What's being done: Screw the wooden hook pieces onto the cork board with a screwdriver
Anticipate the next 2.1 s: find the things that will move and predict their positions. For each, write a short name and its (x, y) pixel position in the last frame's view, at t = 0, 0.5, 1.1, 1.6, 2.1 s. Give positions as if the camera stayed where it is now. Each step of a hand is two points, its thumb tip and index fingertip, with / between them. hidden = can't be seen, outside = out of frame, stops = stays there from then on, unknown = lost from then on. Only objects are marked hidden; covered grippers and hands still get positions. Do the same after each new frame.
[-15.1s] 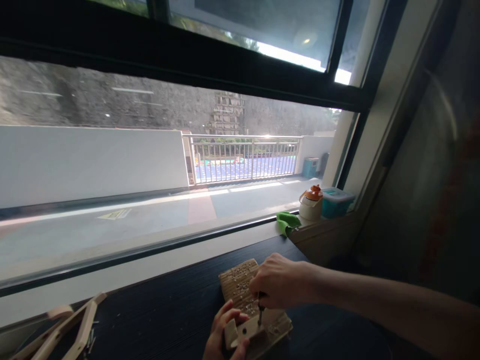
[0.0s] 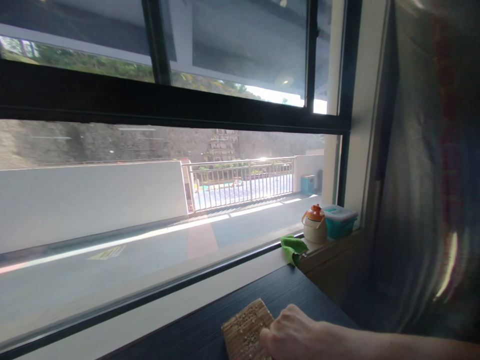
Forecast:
right hand: (276, 358)/outside outside (271, 343)/(274, 341) (270, 351)/(273, 351) (269, 328)/(269, 332)

